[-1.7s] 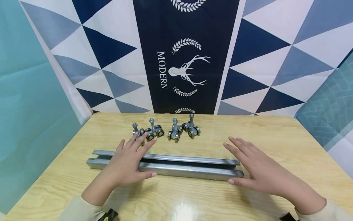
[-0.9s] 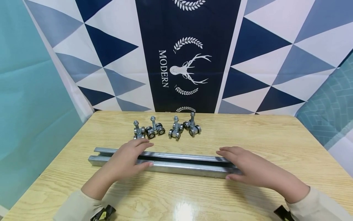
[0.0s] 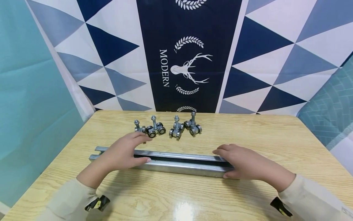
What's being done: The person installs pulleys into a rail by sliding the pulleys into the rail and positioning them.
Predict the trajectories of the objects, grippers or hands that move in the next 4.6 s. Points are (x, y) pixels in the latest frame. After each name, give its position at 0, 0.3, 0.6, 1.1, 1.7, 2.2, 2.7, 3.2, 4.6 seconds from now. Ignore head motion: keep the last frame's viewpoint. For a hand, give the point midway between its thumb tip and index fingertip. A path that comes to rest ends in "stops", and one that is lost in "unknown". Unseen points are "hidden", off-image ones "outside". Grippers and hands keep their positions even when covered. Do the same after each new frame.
four-wheel metal pulley with bolt: (139, 129) (139, 129) (139, 129) (139, 129) (141, 132) (140, 132) (140, 135) (136, 137) (103, 133)
left hand: (157, 149) (154, 146) (151, 140) (147, 132) (145, 125) (144, 124) (144, 128) (139, 129) (105, 123)

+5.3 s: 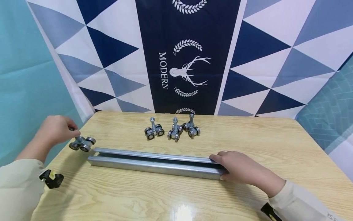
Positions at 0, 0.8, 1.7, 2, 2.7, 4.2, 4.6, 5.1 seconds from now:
four-wheel metal pulley with bolt: (81, 142) (80, 153) (83, 154) (85, 154) (91, 154) (101, 153) (107, 154) (115, 155)
left hand: (83, 133) (82, 145) (88, 147) (89, 146) (95, 146) (106, 148) (111, 149) (119, 149)

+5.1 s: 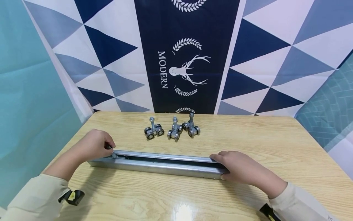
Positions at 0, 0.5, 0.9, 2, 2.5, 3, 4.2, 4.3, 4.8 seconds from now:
four-wheel metal pulley with bolt: (114, 155) (120, 156) (125, 156) (134, 157) (140, 157) (146, 158) (160, 159) (161, 159) (167, 160)
left hand: (118, 150) (125, 151) (130, 151) (139, 153) (145, 153) (152, 154) (168, 155) (169, 155) (175, 156)

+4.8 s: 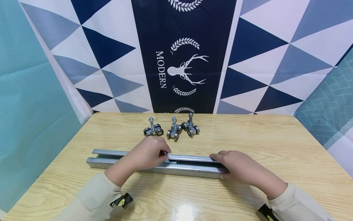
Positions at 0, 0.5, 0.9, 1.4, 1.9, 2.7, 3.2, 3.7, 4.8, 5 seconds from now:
four-wheel metal pulley with bolt: (167, 160) (172, 160) (175, 160) (180, 161) (187, 161) (197, 162) (204, 162) (211, 162) (218, 163) (218, 163)
left hand: (174, 156) (180, 156) (183, 156) (188, 156) (196, 157) (206, 158) (213, 159) (221, 159) (229, 160) (229, 160)
right hand: (221, 168) (221, 168) (221, 167) (224, 167) (230, 166) stops

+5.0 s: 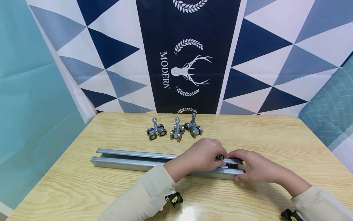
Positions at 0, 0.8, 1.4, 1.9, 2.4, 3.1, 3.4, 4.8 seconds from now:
four-wheel metal pulley with bolt: (156, 130) (156, 130) (156, 130) (156, 130) (156, 130) (158, 130) (157, 129) (134, 137)
left hand: (232, 161) (222, 157) (197, 148) (182, 137) (172, 125) (165, 122) (163, 122) (139, 128)

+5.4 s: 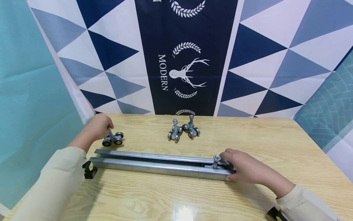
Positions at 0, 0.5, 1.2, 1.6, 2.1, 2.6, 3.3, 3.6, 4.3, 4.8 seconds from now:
four-wheel metal pulley with bolt: (113, 138) (100, 139) (87, 146) (81, 151) (81, 156) (83, 157) (87, 155) (88, 155) (94, 155) (98, 155)
left hand: (116, 129) (102, 131) (88, 139) (83, 143) (83, 149) (84, 151) (87, 150) (89, 148) (96, 150) (100, 151)

